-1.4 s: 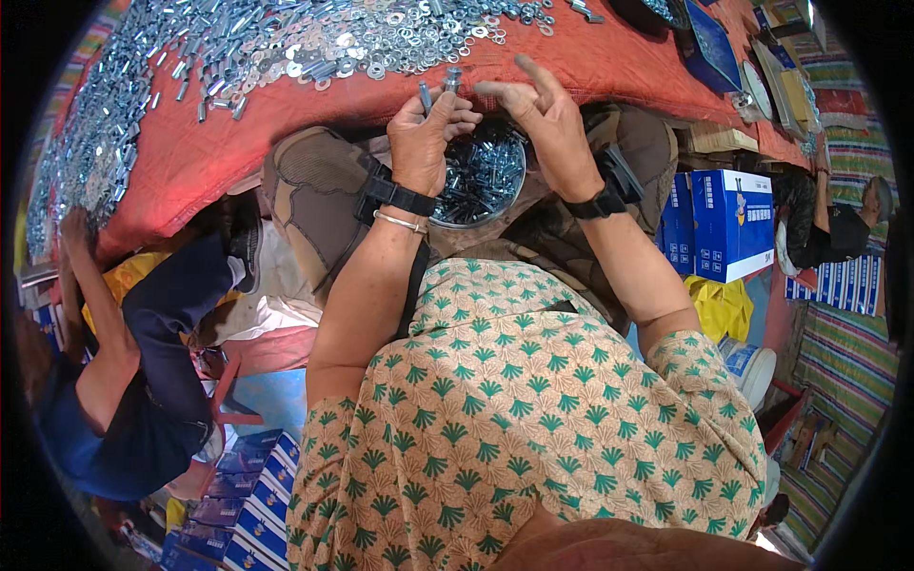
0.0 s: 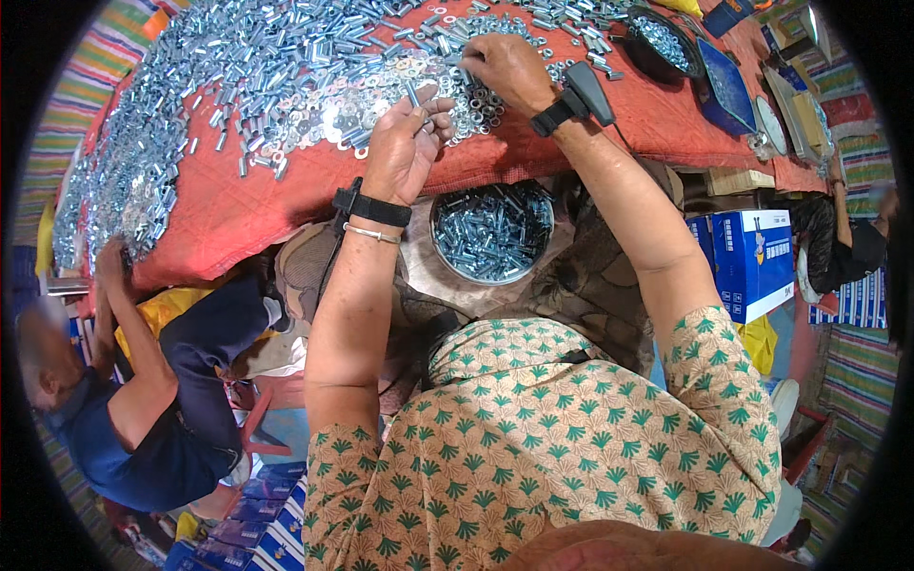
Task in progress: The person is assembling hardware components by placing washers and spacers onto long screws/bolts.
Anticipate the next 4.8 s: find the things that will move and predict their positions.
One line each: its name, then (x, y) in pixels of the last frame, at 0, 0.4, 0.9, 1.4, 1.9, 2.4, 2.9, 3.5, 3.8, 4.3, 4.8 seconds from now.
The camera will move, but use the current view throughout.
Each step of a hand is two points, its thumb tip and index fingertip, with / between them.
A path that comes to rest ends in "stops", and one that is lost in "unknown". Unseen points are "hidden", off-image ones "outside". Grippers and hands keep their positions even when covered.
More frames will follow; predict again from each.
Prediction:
long metal bolt: (414, 98) (443, 99) (475, 131) (479, 142) (484, 154) (495, 166) (497, 151) (500, 144) stops
metal spacer sleeve: hidden hidden (502, 118) (509, 131) (501, 147) stops
small metal washer: hidden hidden hidden hidden hidden hidden hidden (520, 100) (521, 99) (499, 134) (502, 140)
left hand: (425, 106)/(437, 90) (442, 115)/(453, 108) (467, 142)/(471, 142) (471, 153)/(474, 155) (479, 163)/(485, 160) (492, 165)/(508, 170) (487, 156)/(498, 166) stops
right hand: (466, 61)/(468, 51) (479, 90)/(479, 74) (508, 124)/(502, 107) (516, 140)/(511, 124) (507, 156)/(502, 142) (502, 166)/(494, 155) (514, 97)/(517, 88) (524, 101)/(529, 97) (523, 105)/(519, 102) (516, 154)/(503, 131) (530, 106)/(534, 97)

